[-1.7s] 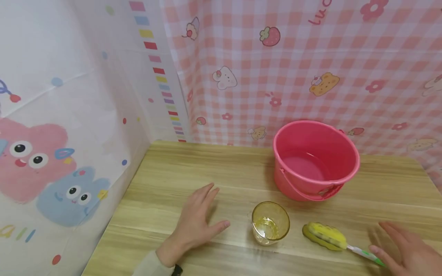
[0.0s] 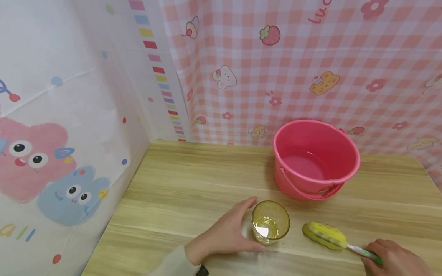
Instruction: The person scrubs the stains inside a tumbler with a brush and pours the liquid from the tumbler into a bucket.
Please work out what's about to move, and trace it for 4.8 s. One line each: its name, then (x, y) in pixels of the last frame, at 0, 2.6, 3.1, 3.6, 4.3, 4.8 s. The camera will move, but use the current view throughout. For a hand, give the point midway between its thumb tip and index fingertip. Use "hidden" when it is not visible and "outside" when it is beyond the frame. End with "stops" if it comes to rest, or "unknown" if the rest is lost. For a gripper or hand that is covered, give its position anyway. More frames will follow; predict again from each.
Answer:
yellow sponge brush with green handle: (337, 241) hidden (360, 221) (348, 216) (322, 213) (307, 213)
left hand: (258, 218) (269, 221) stops

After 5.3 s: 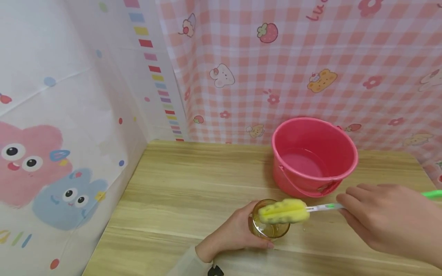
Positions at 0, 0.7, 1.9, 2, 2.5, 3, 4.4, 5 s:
yellow sponge brush with green handle: (298, 210) (285, 213) (270, 220) (268, 220) (268, 221) (270, 220) (264, 222) (267, 222)
right hand: (339, 210) (319, 204) (292, 211) (291, 211) (289, 206) (293, 200) (278, 201) (284, 206)

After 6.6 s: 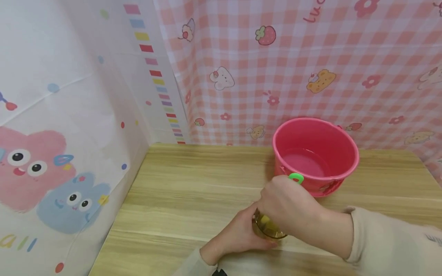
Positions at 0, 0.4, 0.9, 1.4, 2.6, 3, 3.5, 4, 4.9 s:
yellow sponge brush with green handle: (269, 224) (270, 225) (305, 197) (296, 196) (270, 219) (308, 190) (267, 216) (273, 219) (265, 221)
right hand: (278, 199) (285, 203) (282, 215) (278, 211) (297, 213) (285, 212) (284, 194) (296, 205) (288, 205)

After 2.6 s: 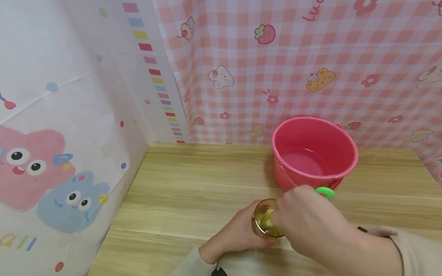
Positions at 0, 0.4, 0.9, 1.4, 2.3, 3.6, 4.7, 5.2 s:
yellow sponge brush with green handle: (269, 218) (307, 189) (266, 214) (272, 217) (264, 220) (318, 191) (275, 218) (270, 223)
right hand: (296, 211) (284, 211) (283, 192) (295, 203) (287, 203) (288, 214) (298, 205) (291, 212)

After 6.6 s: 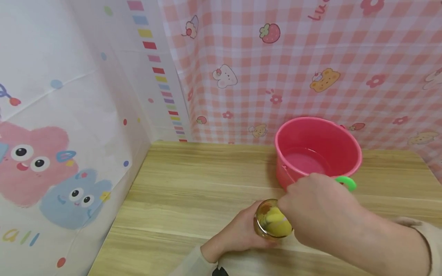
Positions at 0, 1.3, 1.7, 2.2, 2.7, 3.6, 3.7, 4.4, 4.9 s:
yellow sponge brush with green handle: (278, 219) (285, 215) (279, 218) (281, 207) (289, 206) (281, 213) (283, 207) (296, 205) (306, 212)
right hand: (304, 207) (314, 201) (306, 206) (307, 192) (321, 200) (316, 202) (318, 195) (345, 198) (352, 209)

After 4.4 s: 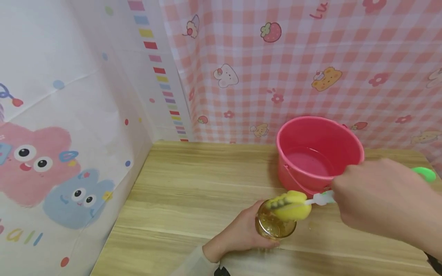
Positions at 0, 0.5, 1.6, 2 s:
yellow sponge brush with green handle: (298, 205) (309, 211) (321, 217) (325, 220)
right hand: (348, 197) (354, 209) (363, 217) (371, 222)

